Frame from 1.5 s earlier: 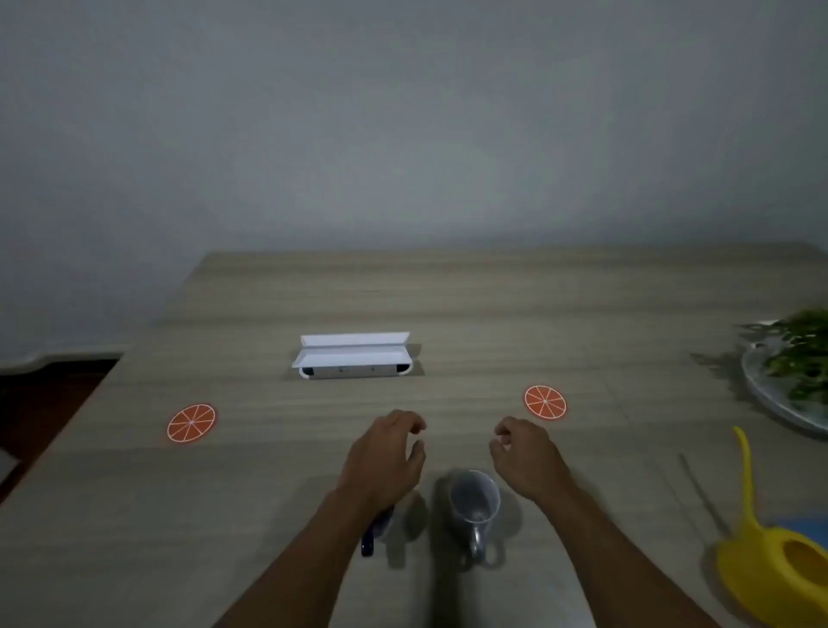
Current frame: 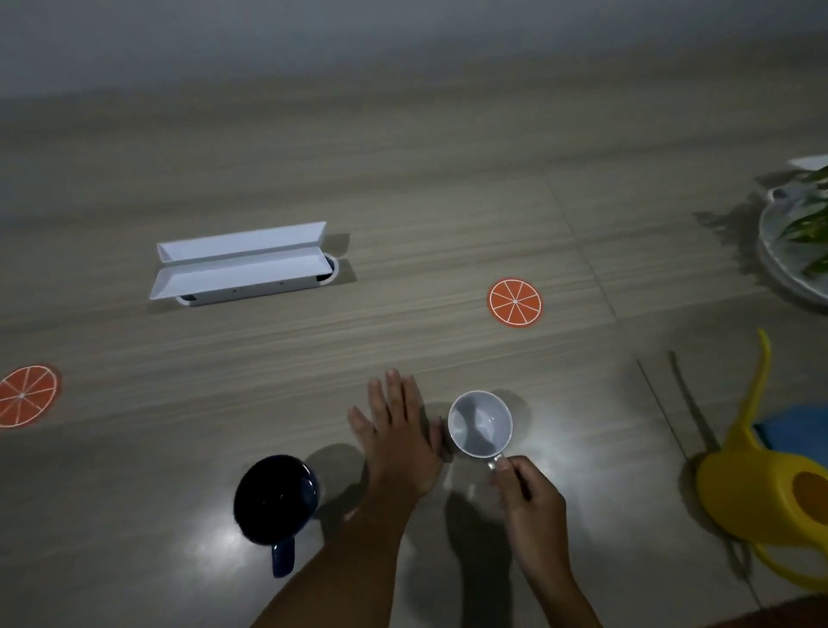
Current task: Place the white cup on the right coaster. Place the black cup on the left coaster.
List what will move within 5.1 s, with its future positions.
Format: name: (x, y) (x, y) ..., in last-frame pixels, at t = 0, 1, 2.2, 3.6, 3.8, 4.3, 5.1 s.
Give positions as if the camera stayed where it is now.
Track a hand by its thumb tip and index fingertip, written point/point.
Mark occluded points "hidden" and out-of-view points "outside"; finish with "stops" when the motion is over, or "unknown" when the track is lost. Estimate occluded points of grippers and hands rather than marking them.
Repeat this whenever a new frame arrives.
white cup: (477, 426) (527, 287) (527, 280) (526, 292) stops
left hand: (435, 419)/(404, 380) (433, 416)/(402, 377) (431, 417)/(401, 378) (299, 598)/(296, 571) (280, 599)/(254, 579) (266, 562)/(265, 567) (248, 560)/(269, 585)
right hand: (499, 466)/(493, 489) (546, 320)/(530, 334) (548, 306)/(533, 318) (381, 538)/(404, 477) (354, 561)/(381, 492) (351, 566)/(378, 490) (337, 571)/(365, 490)

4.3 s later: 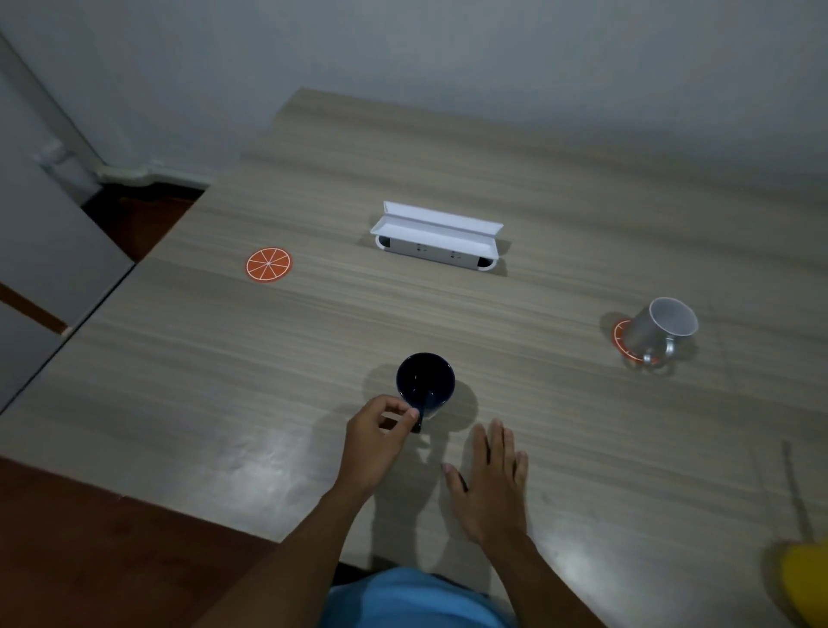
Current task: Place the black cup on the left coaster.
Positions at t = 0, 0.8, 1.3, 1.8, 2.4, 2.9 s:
black cup: (424, 385) (418, 380) (323, 341) (243, 270) (248, 234) (253, 235)
left hand: (414, 411)/(411, 414) (401, 405)/(411, 426) (298, 362)/(305, 380) (225, 289)/(233, 298) (235, 254)/(243, 260) (240, 255)/(250, 262)
right hand: (451, 461)/(482, 424) (442, 456)/(472, 420) (368, 425)/(392, 386) (308, 376)/(340, 343) (313, 379)/(340, 343) (318, 379)/(343, 346)

